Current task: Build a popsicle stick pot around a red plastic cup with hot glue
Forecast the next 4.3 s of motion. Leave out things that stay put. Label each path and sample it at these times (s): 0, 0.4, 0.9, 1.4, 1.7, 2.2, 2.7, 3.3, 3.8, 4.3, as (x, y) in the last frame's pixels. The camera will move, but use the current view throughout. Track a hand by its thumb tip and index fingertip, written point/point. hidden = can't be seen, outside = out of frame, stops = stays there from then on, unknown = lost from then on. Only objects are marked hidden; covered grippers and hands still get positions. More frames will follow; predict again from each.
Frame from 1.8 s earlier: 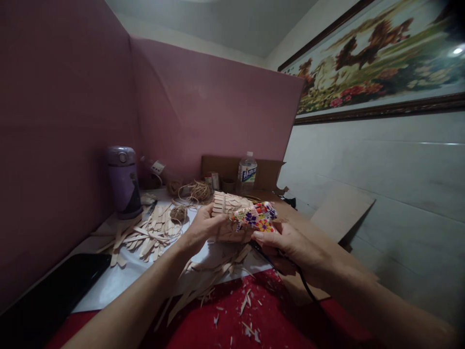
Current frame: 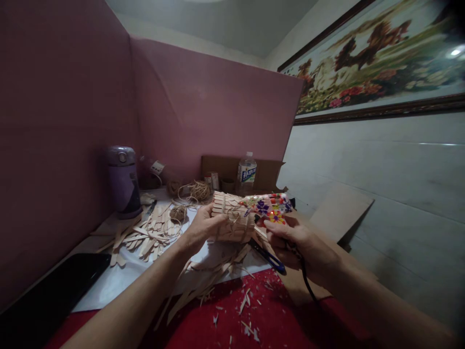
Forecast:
floral hot glue gun: (273, 211) (292, 211) (288, 229) (297, 238) stops
small cut popsicle stick piece: hidden hidden hidden hidden hidden hidden hidden (232, 219) (236, 240) (234, 221)
right hand: (265, 221)/(281, 238) (291, 216)/(291, 221) (291, 230)/(288, 227) (269, 234)/(268, 239) (260, 226)/(263, 230) (248, 257)/(247, 264) (246, 249)/(243, 256) (233, 216)/(231, 222) (230, 238)/(237, 238) (240, 226)/(236, 227)

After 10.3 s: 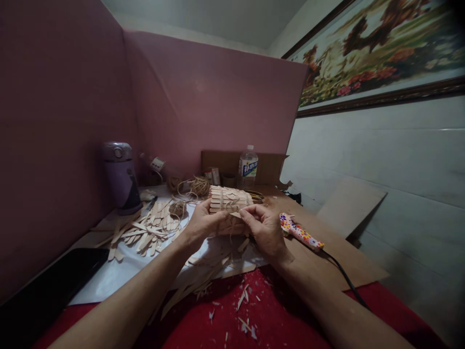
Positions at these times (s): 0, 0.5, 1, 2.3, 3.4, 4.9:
left hand: (233, 213)/(232, 201) (230, 214)/(232, 201) (231, 213)/(233, 201) (231, 212)/(233, 201) (232, 214)/(233, 202) (225, 200)/(233, 204)
right hand: (240, 210)/(239, 216) (241, 209)/(241, 215) (242, 210)/(241, 215) (242, 211)/(241, 218) (245, 209)/(244, 215) (249, 205)/(247, 210)

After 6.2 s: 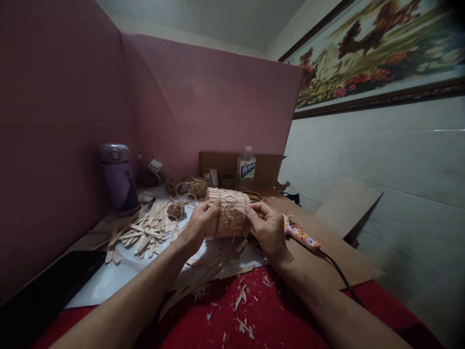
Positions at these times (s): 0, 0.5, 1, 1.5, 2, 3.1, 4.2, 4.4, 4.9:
small cut popsicle stick piece: hidden hidden hidden (239, 210) (236, 210) (232, 216) (237, 212) stops
right hand: (245, 206)/(243, 211) (247, 206)/(246, 211) (248, 205)/(246, 209) (243, 207)/(240, 209) (240, 208)/(238, 211) (236, 215)/(233, 219) (241, 210)/(238, 215) stops

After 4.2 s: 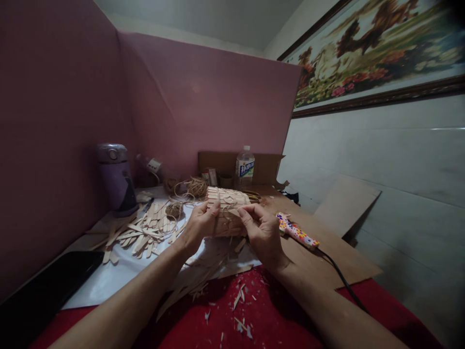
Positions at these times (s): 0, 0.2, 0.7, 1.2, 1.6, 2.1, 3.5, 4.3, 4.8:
left hand: (223, 201)/(228, 207) (223, 201)/(230, 205) (224, 201)/(229, 206) (226, 202)/(229, 204) (231, 211)/(229, 204) (227, 207)/(228, 204) (226, 203)/(228, 206) stops

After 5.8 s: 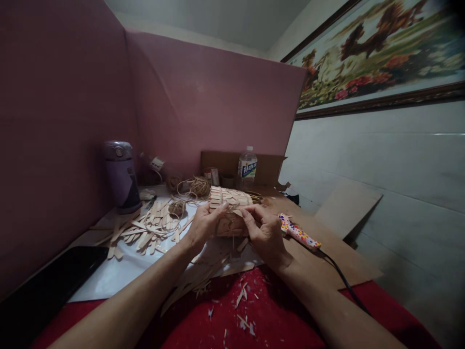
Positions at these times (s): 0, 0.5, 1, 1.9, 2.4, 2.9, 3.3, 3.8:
popsicle stick pot with twine: (230, 211) (230, 211) (230, 211) (230, 211) (228, 211) (222, 210) (219, 205) (218, 204)
small cut popsicle stick piece: (238, 212) (238, 212) (238, 212) (242, 211) (255, 198) (248, 205) (233, 224) (243, 223)
left hand: (231, 203)/(233, 208) (230, 203)/(233, 208) (230, 203)/(234, 208) (230, 202)/(235, 203) (222, 196)/(225, 200) (210, 192)/(217, 194) (202, 190)/(211, 189) (199, 188)/(208, 186)
right hand: (243, 212)/(240, 215) (243, 212)/(240, 216) (243, 212)/(240, 216) (246, 210)/(243, 214) (259, 201)/(256, 199) (249, 202)/(251, 209) (233, 223)/(234, 225) (244, 212)/(247, 217)

